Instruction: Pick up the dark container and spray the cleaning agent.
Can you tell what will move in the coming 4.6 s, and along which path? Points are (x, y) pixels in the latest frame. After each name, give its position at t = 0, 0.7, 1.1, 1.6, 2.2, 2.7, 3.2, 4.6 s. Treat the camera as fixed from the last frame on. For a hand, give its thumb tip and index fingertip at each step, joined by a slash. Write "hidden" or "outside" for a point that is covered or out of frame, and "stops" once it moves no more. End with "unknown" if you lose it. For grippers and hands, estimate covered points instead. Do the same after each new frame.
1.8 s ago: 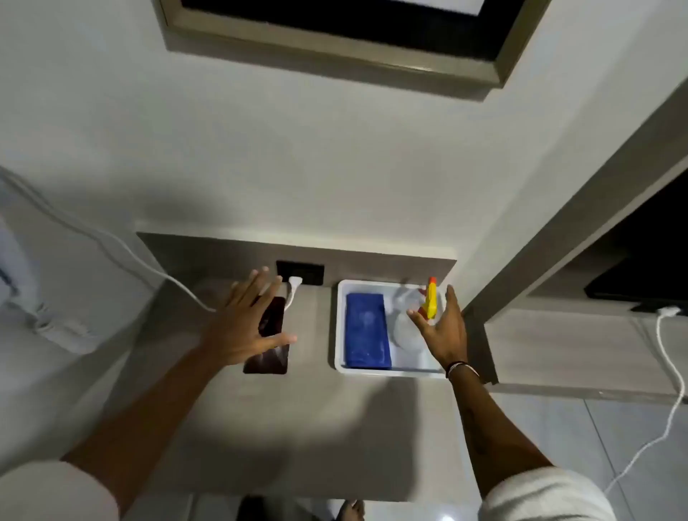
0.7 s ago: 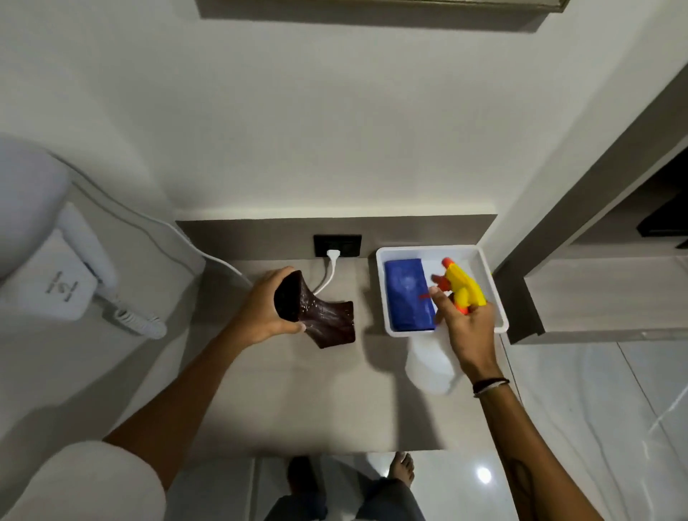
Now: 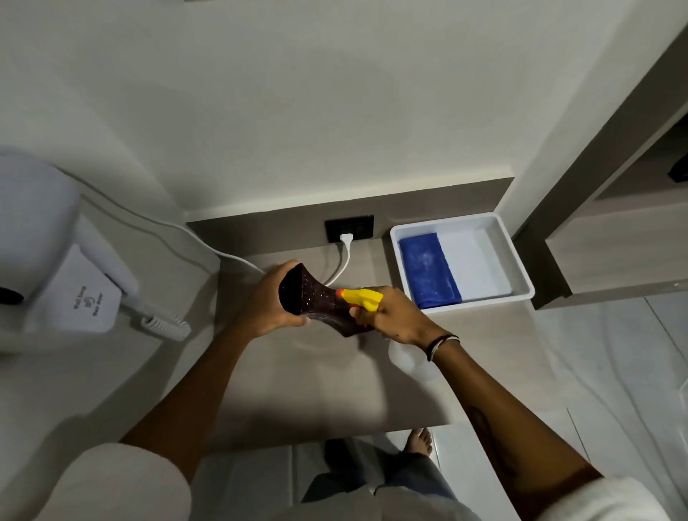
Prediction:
spray bottle with yellow trigger head: (394, 336) (416, 334) (413, 332) (403, 339) (410, 339) (423, 337) (416, 339) (398, 335)
left hand: (308, 323)/(297, 265) (313, 317)/(297, 274) (305, 281)/(285, 277) (322, 326)/(302, 279) (321, 327)/(301, 272) (310, 319)/(292, 260) (326, 332)/(298, 276) (318, 299)/(292, 265)
right hand: (350, 307)/(341, 288) (375, 307)/(381, 308) (373, 302)/(377, 304) (356, 315)/(354, 304) (366, 318)/(367, 310) (382, 313)/(387, 312) (367, 318)/(366, 309) (349, 311)/(349, 305)

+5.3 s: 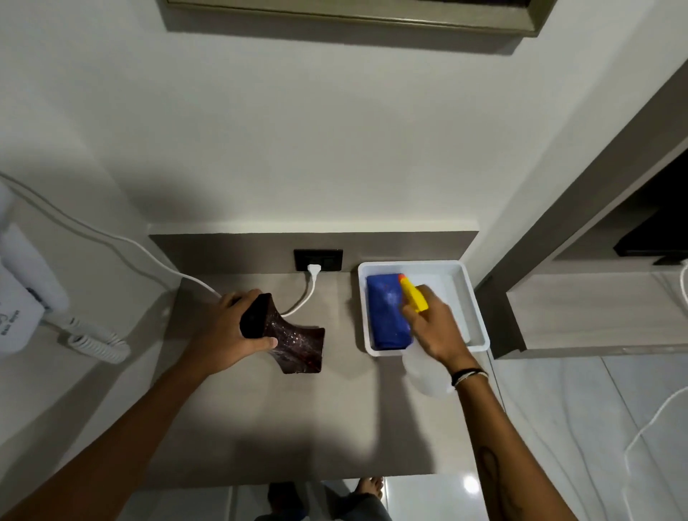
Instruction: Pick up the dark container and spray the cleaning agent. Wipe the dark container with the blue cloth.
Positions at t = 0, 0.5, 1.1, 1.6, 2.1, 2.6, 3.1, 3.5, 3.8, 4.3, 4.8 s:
dark red glossy container: (286, 337) (298, 330) (300, 332) (297, 329) (297, 328) (278, 350) (266, 353) (267, 352) (261, 353) (269, 352) (275, 364)
spray bottle with yellow trigger head: (424, 344) (443, 298) stops
blue cloth: (387, 312) (387, 312) (387, 312) (387, 312) (391, 307) (334, 331) (265, 365) (270, 363) (314, 368) (319, 369) (328, 361)
left hand: (278, 345)/(262, 298) (311, 332)/(278, 287) (325, 336)/(287, 293) (319, 356)/(285, 288) (300, 353)/(287, 294) (259, 379)/(251, 316) (242, 388)/(232, 331) (246, 387)/(237, 327) (245, 387)/(235, 326) (245, 377)/(230, 323) (261, 405)/(244, 337)
right hand: (401, 299)/(403, 302) (443, 275)/(455, 261) (430, 276)/(454, 254) (369, 308)/(377, 280) (380, 307)/(387, 281) (348, 327)/(344, 294) (267, 385)/(265, 337) (276, 383)/(273, 334) (310, 378)/(310, 338) (323, 361)/(321, 330) (342, 349)/(337, 321)

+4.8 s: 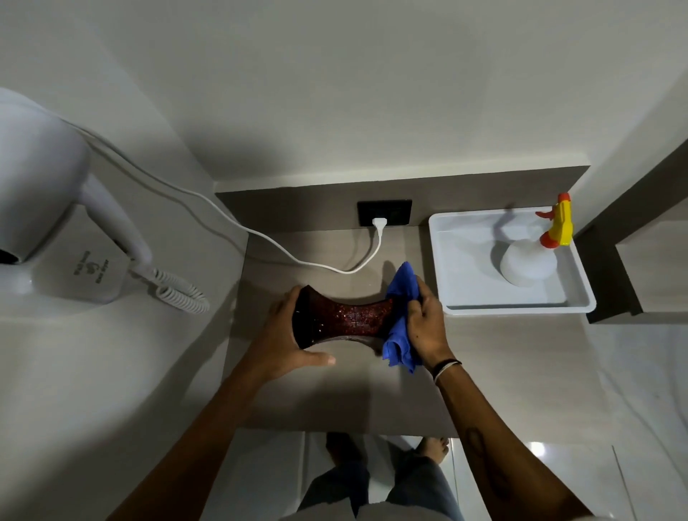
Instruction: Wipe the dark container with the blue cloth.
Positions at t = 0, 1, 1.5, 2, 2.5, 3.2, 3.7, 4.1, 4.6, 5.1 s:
dark red glossy container: (345, 320) (363, 319) (349, 315) (347, 319) (349, 316) (343, 319) (350, 316) (354, 318) (359, 314) (361, 314)
blue cloth: (401, 319) (334, 333) (409, 347) (366, 320) (351, 322) (404, 322) (407, 340) (365, 316) (326, 326) (346, 321)
left hand: (334, 361)/(313, 293) (331, 351)/(317, 296) (331, 319)/(292, 271) (323, 350)/(316, 306) (325, 349)/(311, 301) (329, 352)/(307, 300) (341, 358)/(298, 285) (336, 349)/(317, 291) stops
right hand: (416, 307)/(409, 277) (341, 357)/(335, 308) (425, 331)/(405, 310) (359, 328)/(358, 298) (356, 345)/(346, 301) (408, 335)/(401, 298) (416, 320)/(402, 302) (375, 334)/(374, 292) (336, 351)/(328, 308) (358, 344)/(348, 305)

